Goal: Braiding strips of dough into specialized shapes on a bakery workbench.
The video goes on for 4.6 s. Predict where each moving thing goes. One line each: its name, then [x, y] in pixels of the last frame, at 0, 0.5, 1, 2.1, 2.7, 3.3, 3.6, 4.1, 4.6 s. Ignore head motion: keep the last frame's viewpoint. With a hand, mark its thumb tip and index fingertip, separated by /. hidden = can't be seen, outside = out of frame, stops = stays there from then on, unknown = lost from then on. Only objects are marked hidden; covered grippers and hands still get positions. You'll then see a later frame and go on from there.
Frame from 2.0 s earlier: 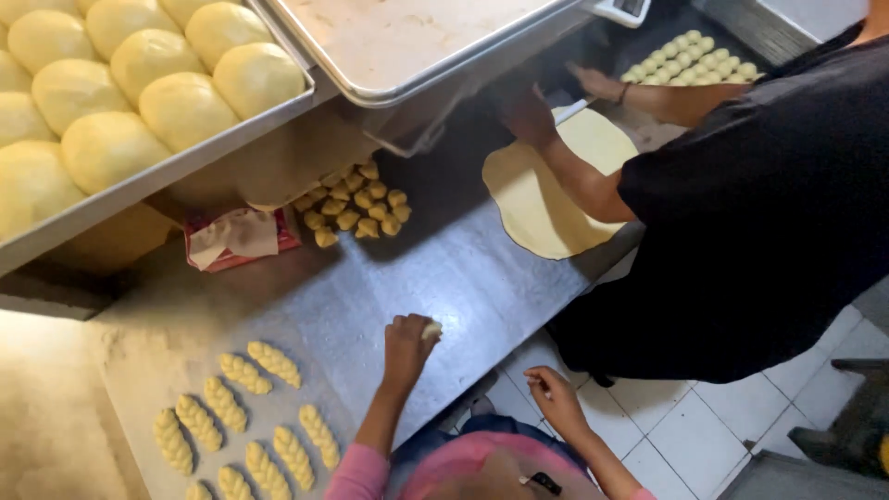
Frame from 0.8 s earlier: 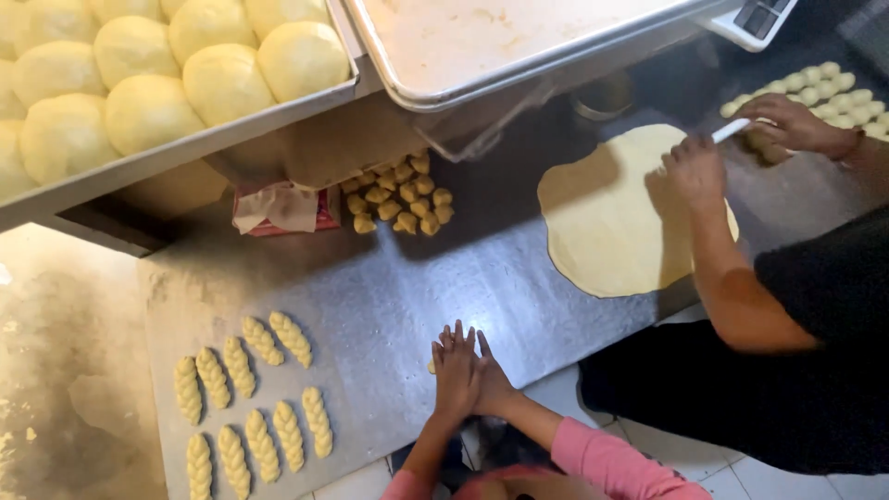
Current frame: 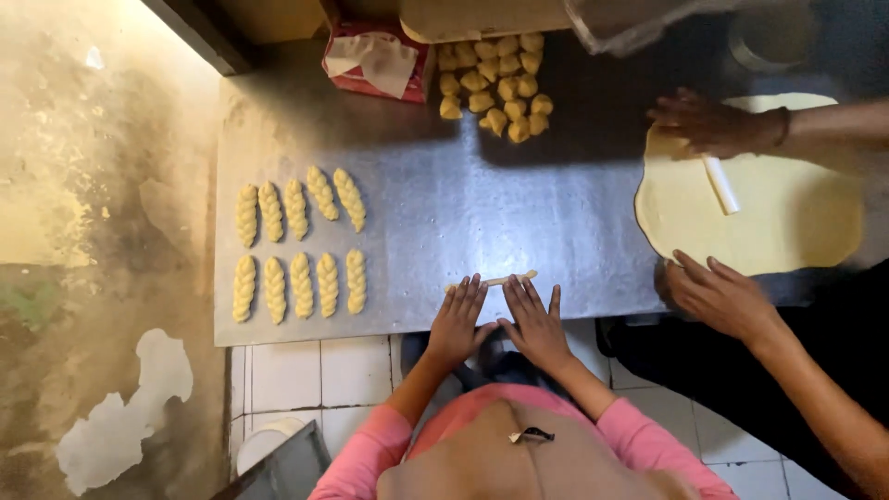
dough piece for braiding: [495, 282] [492, 265] [445, 274] [436, 269] stops
dough piece for braiding: [518, 131] [518, 131] [518, 131] [508, 130] [515, 275] [503, 277] [497, 278] [502, 271] [507, 264]
left hand: [498, 321]/[487, 280] [479, 278]/[476, 251] [445, 303]/[430, 294] [430, 330]/[427, 316] [434, 303]/[440, 291] [494, 305]/[501, 293] [557, 297]/[547, 257] [534, 253]/[518, 212] [508, 262]/[506, 234]
right hand: [499, 318]/[504, 282] [509, 279]/[510, 261] [464, 246]/[452, 245] [507, 139]/[507, 113] [513, 287]/[514, 265] [471, 219]/[494, 185] [484, 269]/[495, 224] [487, 293]/[502, 235] [494, 298]/[510, 237]

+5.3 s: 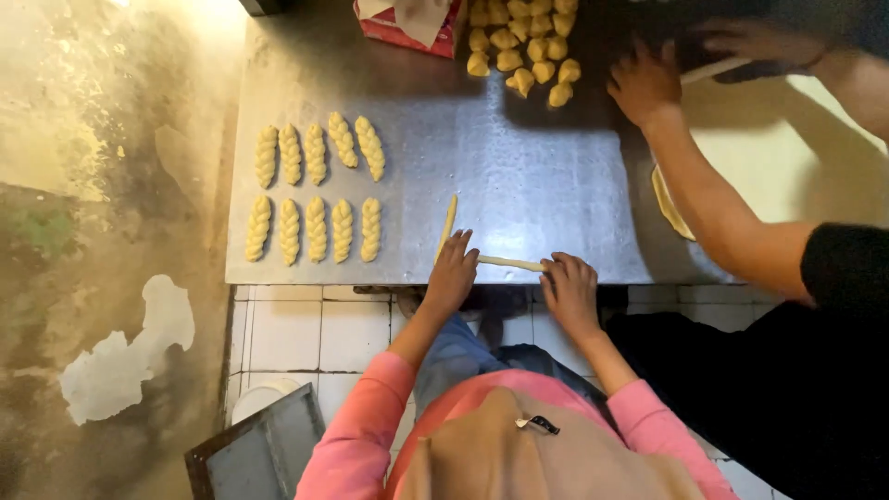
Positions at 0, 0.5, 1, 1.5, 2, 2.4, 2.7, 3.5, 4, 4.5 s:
dough piece for braiding: [510, 262] [461, 231] [462, 235] [454, 232] stops
dough piece for braiding: [560, 94] [560, 94] [560, 94] [534, 92] hidden hidden hidden hidden [540, 242] [556, 235]
left hand: [476, 262]/[479, 249] [455, 195]/[457, 193] [449, 208]/[453, 199] [443, 223]/[440, 193] [441, 238]/[442, 210] [509, 293]/[520, 264] [503, 284]/[513, 261] [579, 197]/[578, 157] [540, 277]/[531, 226] [558, 240]/[566, 199]
right hand: [540, 280]/[543, 261] [464, 269]/[472, 256] [466, 251]/[472, 240] [531, 103]/[532, 87] [543, 246]/[542, 231] [501, 164]/[532, 130] [505, 161]/[533, 132] [522, 222]/[552, 167] [532, 274]/[552, 234] [559, 241]/[564, 221]

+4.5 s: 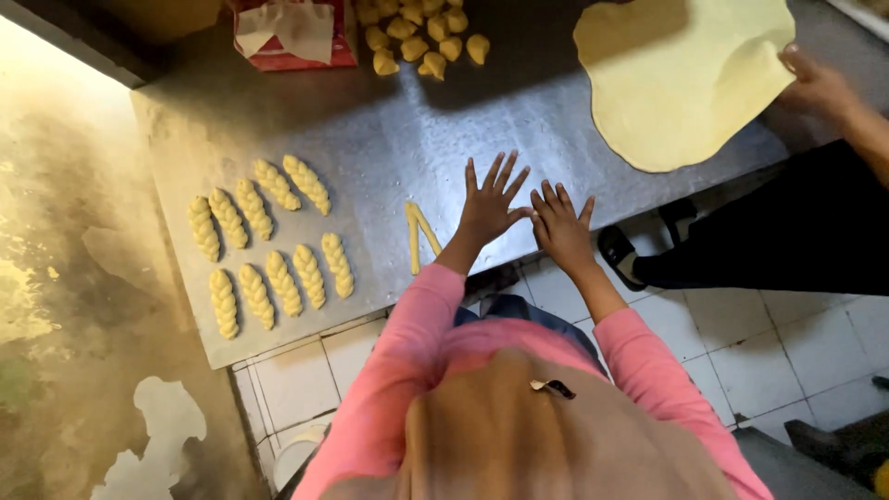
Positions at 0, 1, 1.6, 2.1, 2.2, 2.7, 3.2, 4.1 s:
dough piece for braiding: [414, 239] [414, 239] [410, 224] [375, 208] [377, 207] [404, 221] [400, 229] [396, 228]
dough piece for braiding: [529, 211] [425, 227] [423, 219] [403, 203] hidden hidden hidden hidden
left hand: [532, 214]/[526, 172] [413, 201]/[411, 197] [418, 257]/[407, 240] [364, 208]/[365, 209] [368, 209]/[367, 211] [414, 261]/[413, 249] [428, 272]/[428, 245] [393, 233]/[395, 202]
right hand: [534, 215]/[532, 194] [425, 261]/[432, 249] [440, 233]/[444, 229] [410, 203]/[412, 199] [385, 236]/[387, 225] [436, 241]/[444, 240] [426, 213]/[427, 214] [389, 275]/[392, 253]

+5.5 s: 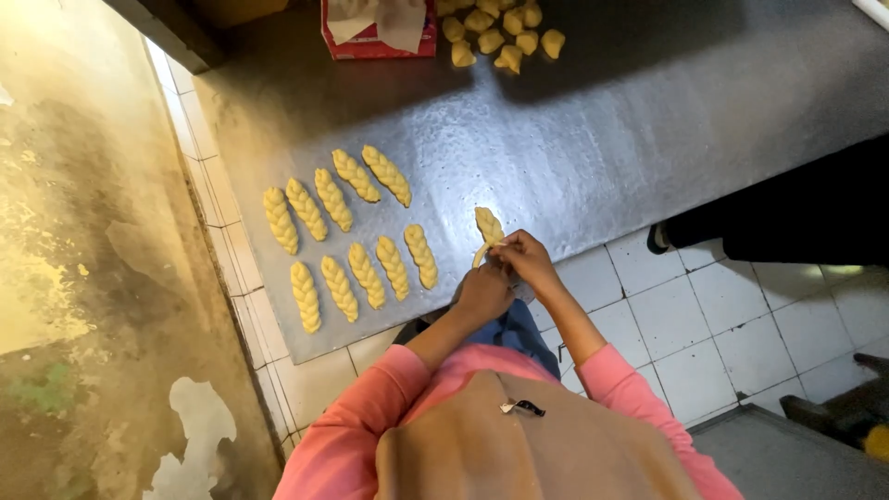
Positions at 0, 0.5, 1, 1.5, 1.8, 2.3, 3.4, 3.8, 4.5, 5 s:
left hand: [509, 290]/[501, 278] [475, 257]/[472, 249] [500, 275]/[498, 261] [502, 295]/[506, 276] [490, 268]/[489, 254] [500, 272]/[496, 270] [495, 269]/[493, 266] [496, 280]/[500, 270] [471, 229]/[483, 208] [464, 211]/[467, 211]
right hand: [495, 248]/[500, 244] [488, 280]/[486, 263] [511, 264]/[515, 255] [502, 260]/[506, 257] [498, 272]/[503, 271] [506, 285]/[507, 275] [502, 290]/[498, 277] [511, 277]/[514, 263] [500, 282]/[502, 277] [486, 271]/[494, 240]

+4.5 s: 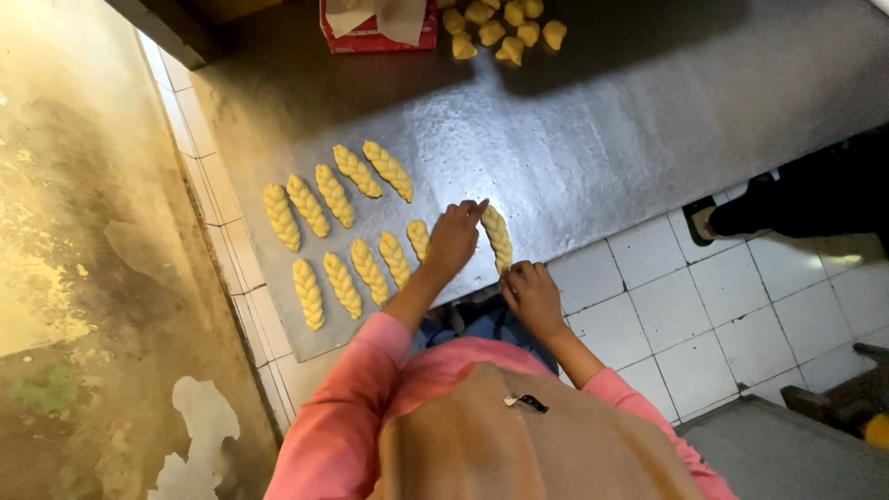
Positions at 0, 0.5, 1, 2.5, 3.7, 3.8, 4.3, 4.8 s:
dough piece for braiding: [497, 239] [486, 237] [458, 266] [437, 251] stops
dough piece for braiding: [510, 50] [510, 50] [510, 50] hidden [605, 233] [597, 224] [582, 197] [597, 221]
left hand: [475, 229]/[486, 208] [468, 211]/[471, 211] [436, 237]/[444, 228] [626, 285]/[633, 262] [613, 265]/[584, 233] [610, 247]/[579, 218] [588, 200]/[557, 167] [565, 237]/[563, 224]
right hand: [504, 282]/[506, 277] [490, 272]/[498, 240] [473, 229]/[479, 217] [530, 182]/[542, 135] [595, 280]/[589, 228] [591, 267]/[582, 215] [576, 225]/[573, 172] [610, 217]/[606, 203]

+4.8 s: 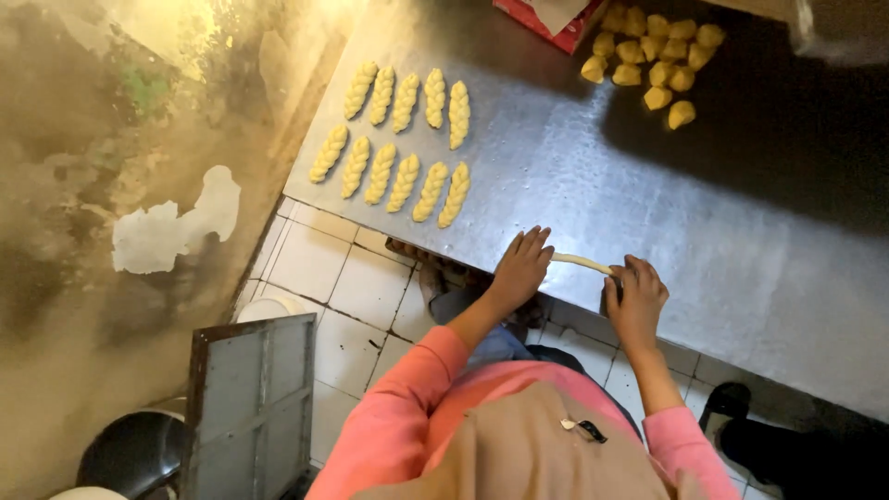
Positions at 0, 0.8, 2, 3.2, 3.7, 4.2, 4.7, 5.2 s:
dough piece for braiding: [579, 261] [487, 218] [499, 221] stops
dough piece for braiding: [681, 114] [681, 114] [567, 227] hidden [571, 235] [579, 240] [551, 234] [521, 226]
left hand: [547, 259]/[552, 245] [462, 246]/[462, 236] [486, 253]/[499, 235] [617, 208]/[616, 165] [572, 275]/[567, 227] [580, 266]/[579, 216] [537, 216]/[539, 210] [523, 192]/[526, 187]
right hand: [605, 280]/[611, 266] [509, 198]/[507, 193] [539, 238]/[587, 214] [557, 219]/[591, 172] [550, 280]/[578, 233] [561, 270]/[591, 233] [557, 266]/[562, 264] [512, 261]/[523, 251]

